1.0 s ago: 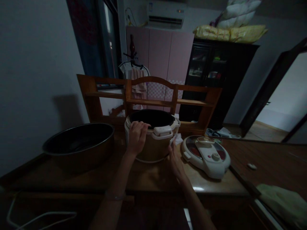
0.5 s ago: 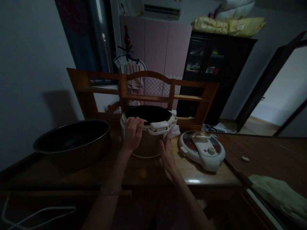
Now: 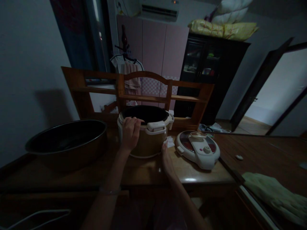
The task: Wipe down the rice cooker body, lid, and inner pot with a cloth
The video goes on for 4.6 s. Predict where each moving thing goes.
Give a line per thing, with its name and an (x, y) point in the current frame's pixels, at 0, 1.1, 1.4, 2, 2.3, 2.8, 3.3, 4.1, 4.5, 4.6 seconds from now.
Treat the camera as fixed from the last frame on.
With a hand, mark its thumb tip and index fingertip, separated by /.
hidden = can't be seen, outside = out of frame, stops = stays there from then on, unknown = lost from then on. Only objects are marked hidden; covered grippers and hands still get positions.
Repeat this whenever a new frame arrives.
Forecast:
white wiping cloth: (169, 142) (175, 126) (172, 133) (168, 145) (162, 150) (146, 158) (179, 140) (161, 151) (154, 153) (154, 152)
right hand: (165, 146)/(169, 139) (167, 133)/(172, 125) (167, 138)/(170, 131) (165, 149)/(163, 143) (154, 158)/(159, 147) (130, 169)/(141, 155) (171, 145)/(176, 138) (146, 167)/(155, 149) (145, 172)/(150, 153) (149, 170)/(147, 157)

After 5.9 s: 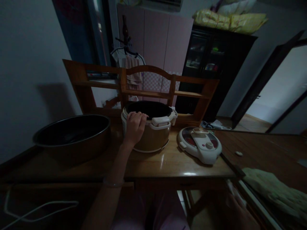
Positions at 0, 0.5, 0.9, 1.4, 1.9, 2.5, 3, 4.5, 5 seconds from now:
white wiping cloth: (232, 188) (215, 166) (169, 159) (236, 180) (170, 142) (206, 162) (254, 187) hidden (218, 174)
gold and white rice cooker body: (148, 126) (148, 126) (149, 126) (149, 126) (149, 125) (149, 125) (149, 126) (150, 126) (154, 127)
left hand: (145, 116)/(150, 119) (145, 116)/(150, 119) (145, 116)/(149, 119) (145, 114)/(149, 119) (145, 114)/(149, 119) (145, 115)/(149, 119) (145, 115)/(148, 119) (143, 111)/(147, 119) (139, 110)/(142, 118)
right hand: (227, 198)/(222, 180) (205, 171)/(206, 161) (172, 166)/(173, 158) (238, 195)/(238, 178) (174, 149)/(168, 142) unknown

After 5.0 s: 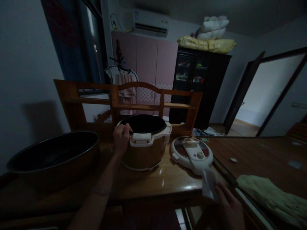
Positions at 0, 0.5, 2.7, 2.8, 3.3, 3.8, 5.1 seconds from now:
white wiping cloth: (210, 185) (163, 142) hidden (177, 163) (169, 141) (162, 145) (155, 159)
left hand: (128, 125)/(131, 132) (120, 125)/(125, 132) stops
right hand: (215, 186)/(214, 181) (164, 154)/(165, 141) unknown

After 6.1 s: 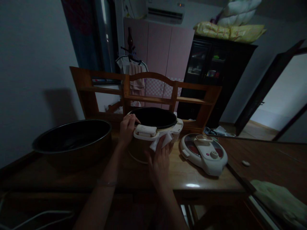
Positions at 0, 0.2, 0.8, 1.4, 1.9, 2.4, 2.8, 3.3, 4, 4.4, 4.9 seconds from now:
white wiping cloth: (161, 141) (161, 142) (159, 147) (149, 153) (154, 158) (171, 150) (163, 155) (153, 157) (164, 138) (165, 141) (164, 152)
right hand: (146, 152)/(163, 137) (149, 154)/(163, 139) (159, 155)/(161, 143) (140, 168)/(147, 152) (137, 168)/(154, 156) (160, 155)/(173, 146) (149, 165)/(164, 154) (141, 173)/(153, 155) (160, 155)/(166, 136) (159, 158)/(168, 139) (157, 168)/(166, 150)

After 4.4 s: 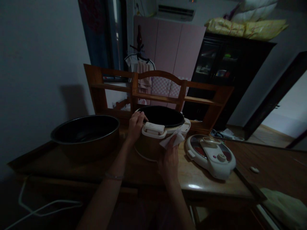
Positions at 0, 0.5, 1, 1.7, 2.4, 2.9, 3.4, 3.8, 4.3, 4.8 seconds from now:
white wiping cloth: (172, 140) (170, 151) (159, 146) (142, 155) (150, 141) (144, 145) (144, 160) (161, 151) (167, 145) (197, 134)
right hand: (165, 156)/(175, 138) (162, 166)/(172, 149) (154, 167)/(158, 144) (144, 170)/(140, 161) (150, 154)/(147, 146) (146, 159)/(142, 152) (147, 172)/(143, 166) (163, 164)/(157, 160) (165, 157)/(164, 144) (187, 144)/(197, 133)

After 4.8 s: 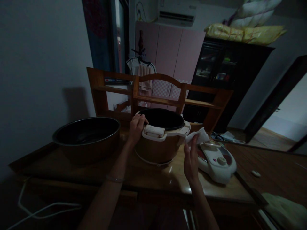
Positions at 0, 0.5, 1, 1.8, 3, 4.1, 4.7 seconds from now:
white wiping cloth: (197, 137) (195, 139) (205, 145) (189, 140) (185, 152) (181, 149) (171, 140)
right hand: (187, 147)/(197, 136) (191, 147)/(196, 136) (205, 148)/(202, 144) (181, 150)/(185, 139) (179, 160)/(181, 149) (175, 159)/(174, 149) (163, 153)/(168, 139)

